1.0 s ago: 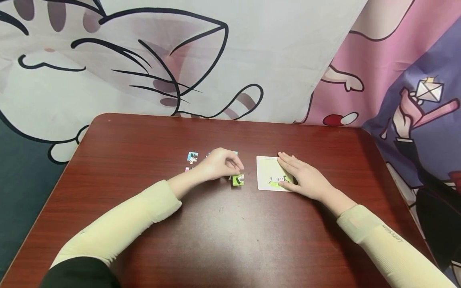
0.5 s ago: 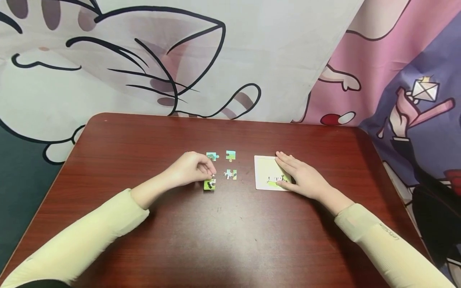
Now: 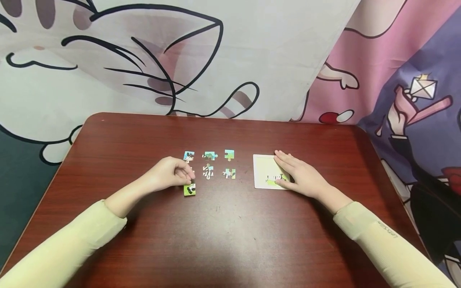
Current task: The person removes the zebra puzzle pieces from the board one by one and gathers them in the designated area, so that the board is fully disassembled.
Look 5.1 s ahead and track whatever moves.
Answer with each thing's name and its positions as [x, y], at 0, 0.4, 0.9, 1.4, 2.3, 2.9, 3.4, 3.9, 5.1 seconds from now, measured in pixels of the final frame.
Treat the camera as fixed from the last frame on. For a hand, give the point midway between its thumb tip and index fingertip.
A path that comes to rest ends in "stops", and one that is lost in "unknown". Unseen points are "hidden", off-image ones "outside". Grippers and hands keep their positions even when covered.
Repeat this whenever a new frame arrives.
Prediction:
left hand: [190, 182] [185, 183] [185, 183] [188, 179] [227, 168] [255, 164] [267, 169] [268, 174] [268, 179]

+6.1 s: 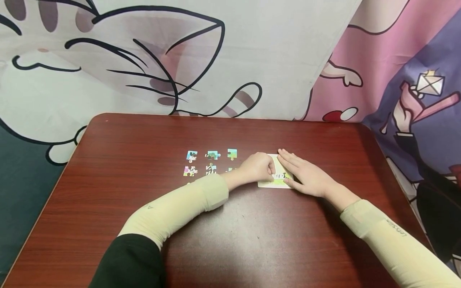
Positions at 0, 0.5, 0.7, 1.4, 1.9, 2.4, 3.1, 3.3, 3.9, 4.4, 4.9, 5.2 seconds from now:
green edge puzzle piece with zebra legs: [277, 179] [277, 180] [275, 179] [260, 178] [228, 182] [211, 191] stops
left hand: [272, 178] [275, 176] [277, 175] [258, 175] [225, 180] [206, 187] stops

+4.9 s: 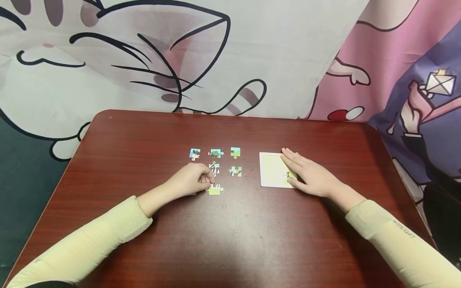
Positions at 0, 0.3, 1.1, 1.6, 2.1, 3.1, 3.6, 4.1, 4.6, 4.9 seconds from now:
left hand: [209, 185] [210, 184] [210, 184] [216, 181] [239, 172] [279, 163] [285, 170] stops

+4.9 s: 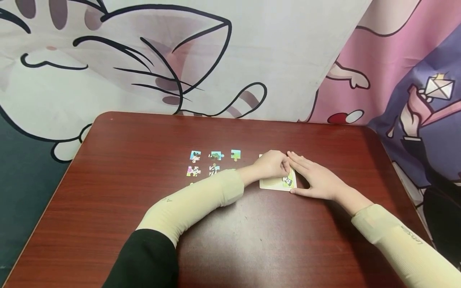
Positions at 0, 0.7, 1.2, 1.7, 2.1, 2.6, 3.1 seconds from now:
green corner puzzle piece with black and white markings: [287, 182] [280, 178] [259, 185] [243, 193] [237, 194] [237, 194] hidden
left hand: [287, 174] [281, 171] [260, 179] [243, 186] [236, 186] [235, 185] unknown

